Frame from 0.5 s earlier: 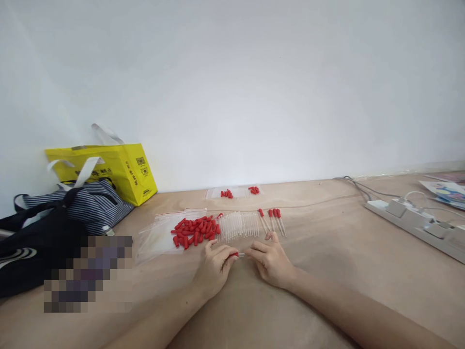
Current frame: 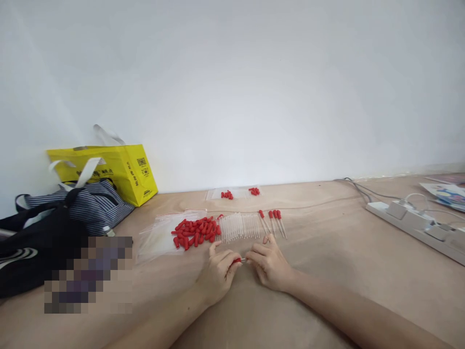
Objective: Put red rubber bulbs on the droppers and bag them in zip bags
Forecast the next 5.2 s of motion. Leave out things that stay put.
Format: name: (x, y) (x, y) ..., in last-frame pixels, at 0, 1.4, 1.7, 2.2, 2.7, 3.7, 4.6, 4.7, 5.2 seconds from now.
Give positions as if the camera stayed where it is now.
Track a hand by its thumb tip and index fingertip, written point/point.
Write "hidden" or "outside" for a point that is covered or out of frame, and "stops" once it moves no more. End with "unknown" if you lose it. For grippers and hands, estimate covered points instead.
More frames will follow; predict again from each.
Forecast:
red rubber bulb: (236, 261) (271, 209) hidden hidden hidden hidden hidden hidden hidden
clear glass dropper tube: (246, 260) (279, 218) hidden hidden hidden hidden hidden hidden hidden
clear glass dropper tube: hidden hidden hidden hidden hidden (249, 257) (243, 248) (242, 248) (240, 254)
left hand: (238, 261)/(241, 266) (226, 250)/(228, 237) (227, 252)/(229, 246) (218, 231)/(219, 231) (226, 214)/(218, 211) (222, 261)/(223, 253) (228, 254)/(230, 251) (229, 253)/(232, 249) (231, 254)/(234, 255)
right hand: (252, 259)/(247, 263) (279, 219)/(277, 218) (275, 221)/(276, 223) (268, 222)/(268, 224) (265, 222)/(267, 223) (254, 260)/(257, 252) (250, 250)/(244, 252) (250, 250)/(244, 253) (250, 256)/(245, 261)

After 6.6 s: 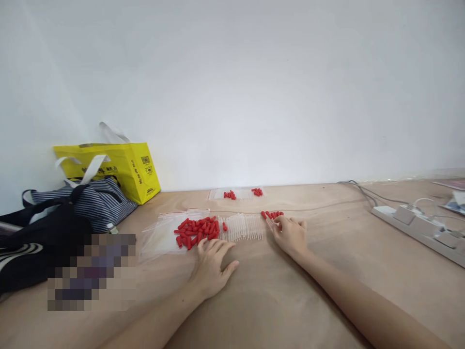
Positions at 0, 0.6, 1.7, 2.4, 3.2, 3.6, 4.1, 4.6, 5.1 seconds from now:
red rubber bulb: (225, 227) (225, 227) (224, 226) (237, 258) (232, 248) (232, 251) (234, 260) (235, 263) (266, 214)
clear glass dropper tube: hidden hidden hidden (261, 221) (249, 250) (246, 252) (245, 259) (245, 261) (274, 221)
left hand: (235, 262)/(236, 248) (230, 256)/(231, 252) (229, 227)/(223, 230) (232, 262)/(234, 260) (234, 250)/(236, 251) (236, 250)/(239, 252) (237, 261)/(241, 263) (239, 262)/(241, 266) (225, 247)/(225, 233)
right hand: (275, 224)/(275, 224) (280, 223)/(284, 226) (263, 229)/(266, 232) (263, 227)/(264, 233) (263, 255)/(249, 250) (255, 258)/(249, 263) (260, 261)/(251, 264) (253, 259)/(246, 265) (278, 228)/(273, 227)

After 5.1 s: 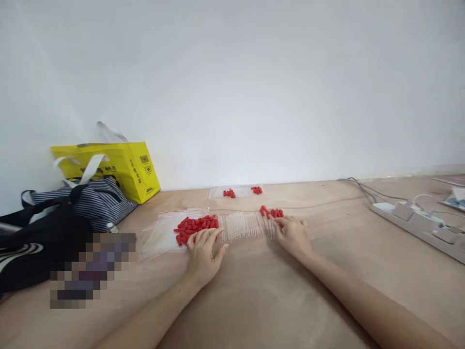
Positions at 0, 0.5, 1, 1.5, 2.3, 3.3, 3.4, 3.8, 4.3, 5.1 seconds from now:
red rubber bulb: hidden hidden hidden (212, 233) (232, 259) (229, 253) (229, 254) (234, 260) (237, 265) (272, 214)
clear glass dropper tube: hidden hidden hidden hidden (253, 255) (244, 253) (242, 254) (245, 259) (247, 264) (279, 221)
left hand: (224, 245)/(224, 232) (222, 245)/(224, 237) (219, 241)/(217, 232) (215, 231)/(214, 231) (234, 260)/(238, 259) (235, 254)/(238, 254) (235, 254)/(238, 255) (237, 261)/(239, 265) (239, 266)/(241, 271) (213, 237)/(211, 227)
right hand: (276, 225)/(272, 225) (280, 223)/(278, 221) (264, 223)/(265, 225) (262, 222)/(261, 220) (263, 256)/(266, 255) (251, 258)/(248, 262) (251, 259)/(246, 263) (256, 258)/(250, 263) (253, 261)/(250, 269) (280, 221)/(277, 219)

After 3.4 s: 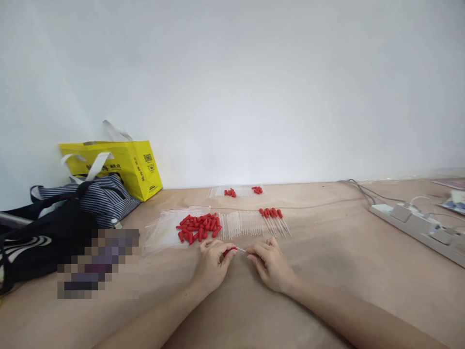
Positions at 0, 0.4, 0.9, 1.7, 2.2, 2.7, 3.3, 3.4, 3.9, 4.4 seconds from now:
red rubber bulb: (230, 250) (234, 256) (238, 261) (272, 213) hidden hidden hidden hidden hidden hidden
clear glass dropper tube: (243, 250) (245, 255) (247, 260) (279, 219) hidden hidden hidden hidden hidden hidden
red rubber bulb: hidden hidden hidden hidden (214, 229) (230, 243) (237, 254) (234, 249) (232, 246) (232, 251)
clear glass dropper tube: hidden hidden hidden hidden hidden hidden (260, 227) (258, 237) (246, 247) (244, 251)
left hand: (235, 250)/(238, 252) (238, 257)/(239, 261) (240, 262)/(242, 267) (214, 234)/(213, 225) (216, 231)/(215, 230) (227, 243)/(229, 245) (237, 254)/(239, 256) (235, 251)/(238, 253) (234, 248)/(236, 247) (236, 251)/(238, 254)
right hand: (251, 255)/(247, 259) (256, 254)/(250, 259) (253, 258)/(250, 265) (280, 220)/(277, 218) (270, 219)/(270, 223) (264, 220)/(264, 221) (263, 230)/(260, 232) (262, 244)/(255, 241) (254, 253)/(248, 253) (259, 254)/(247, 256)

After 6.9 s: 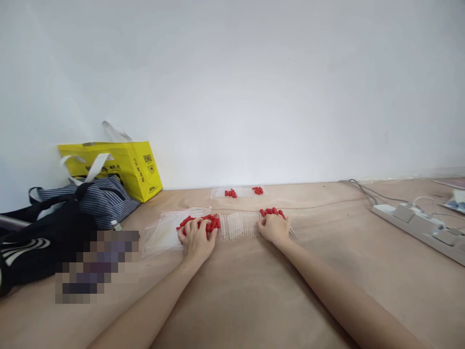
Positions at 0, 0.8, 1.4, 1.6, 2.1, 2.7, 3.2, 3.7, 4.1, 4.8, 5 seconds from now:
red rubber bulb: hidden (214, 225) (223, 233) (232, 257) (232, 250) (230, 249) (234, 256) (236, 260) (239, 254) (270, 210) hidden
clear glass dropper tube: hidden (257, 219) (254, 249) (254, 254) (250, 249) (243, 250) (246, 255) (246, 259) (248, 254) (277, 220) hidden
left hand: (214, 229)/(211, 225) (215, 226)/(212, 226) (220, 235)/(221, 235) (229, 260)/(231, 259) (232, 252)/(233, 253) (233, 249)/(236, 250) (238, 255)/(240, 259) (240, 259)/(242, 264) (236, 253)/(246, 250) (222, 242)/(222, 231) (216, 238)/(216, 229)
right hand: (261, 222)/(263, 226) (261, 222)/(262, 225) (263, 252)/(266, 254) (263, 252)/(263, 256) (258, 247)/(258, 251) (253, 253)/(249, 258) (259, 254)/(252, 258) (254, 258)/(250, 263) (253, 254)/(248, 255) (277, 220)/(276, 222) (278, 219)/(278, 222)

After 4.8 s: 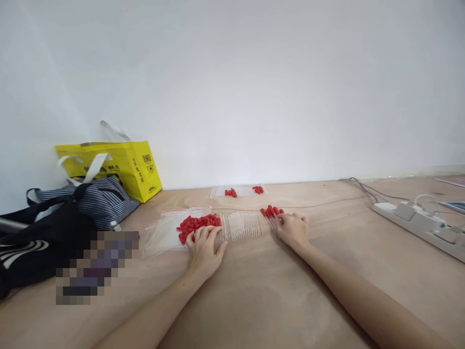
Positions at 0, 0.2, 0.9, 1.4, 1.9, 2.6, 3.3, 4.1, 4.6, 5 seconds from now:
red rubber bulb: hidden hidden (215, 227) (232, 245) (235, 259) (236, 257) (232, 250) (233, 250) (230, 250) (236, 258)
clear glass dropper tube: hidden hidden hidden (259, 224) (257, 249) (253, 266) (260, 236) (247, 247) (243, 250) (246, 257)
left hand: (223, 242)/(223, 231) (217, 238)/(217, 229) (219, 227)/(214, 230) (226, 247)/(226, 250) (237, 260)/(240, 259) (237, 257)/(239, 259) (232, 251)/(235, 252) (234, 251)/(239, 250) (234, 249)/(236, 251) (238, 257)/(241, 261)
right hand: (278, 219)/(277, 222) (279, 218)/(279, 221) (262, 224)/(266, 230) (261, 223)/(264, 228) (263, 256)/(269, 264) (261, 261)/(262, 261) (269, 243)/(254, 236) (257, 246)/(251, 247) (253, 254)/(251, 262) (257, 256)/(253, 262)

